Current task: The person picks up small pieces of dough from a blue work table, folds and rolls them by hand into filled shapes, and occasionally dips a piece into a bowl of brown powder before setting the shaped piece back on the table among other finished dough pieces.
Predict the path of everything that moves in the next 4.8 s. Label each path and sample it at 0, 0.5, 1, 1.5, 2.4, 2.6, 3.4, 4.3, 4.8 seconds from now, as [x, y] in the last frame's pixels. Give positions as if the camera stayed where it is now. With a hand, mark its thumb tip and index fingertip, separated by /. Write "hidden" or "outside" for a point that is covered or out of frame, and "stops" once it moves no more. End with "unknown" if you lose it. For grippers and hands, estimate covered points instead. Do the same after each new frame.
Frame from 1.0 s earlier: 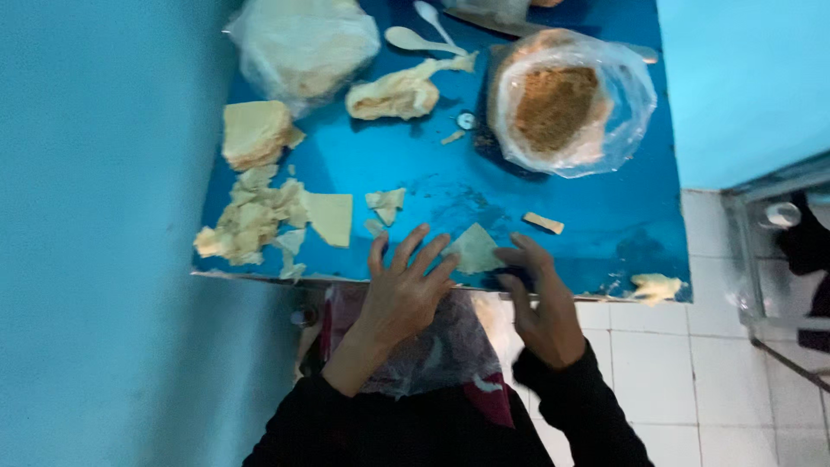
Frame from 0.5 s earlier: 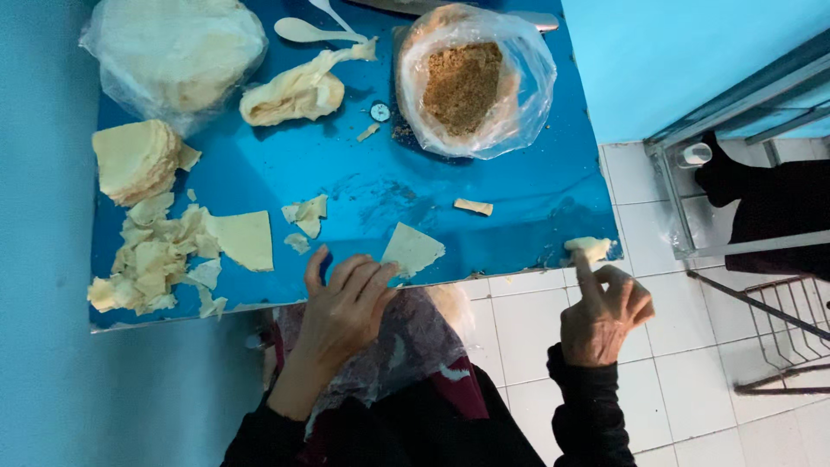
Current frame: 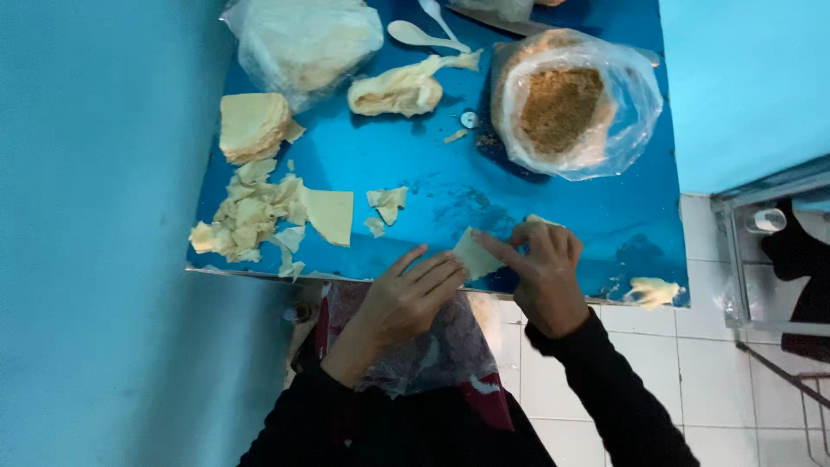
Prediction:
thin triangular dough wrapper: [476, 256] [472, 246] [473, 253] [473, 253] [473, 253] [478, 253] [475, 246] [474, 238] [475, 238]
left hand: [447, 292]/[461, 272] [444, 291]/[459, 270] [451, 290]/[467, 271] [447, 271]/[432, 249] [449, 268]/[440, 265] [454, 264]/[446, 265] [455, 279]/[469, 258] [464, 260]/[464, 251] [463, 260]/[467, 244]
right hand: [521, 263]/[478, 236] [516, 278]/[470, 255] [538, 114]/[538, 94] [518, 114]/[535, 63] [500, 263]/[493, 246] [507, 256]/[511, 237] [494, 275]/[493, 238] [485, 256]/[483, 227] [496, 255]/[488, 219]

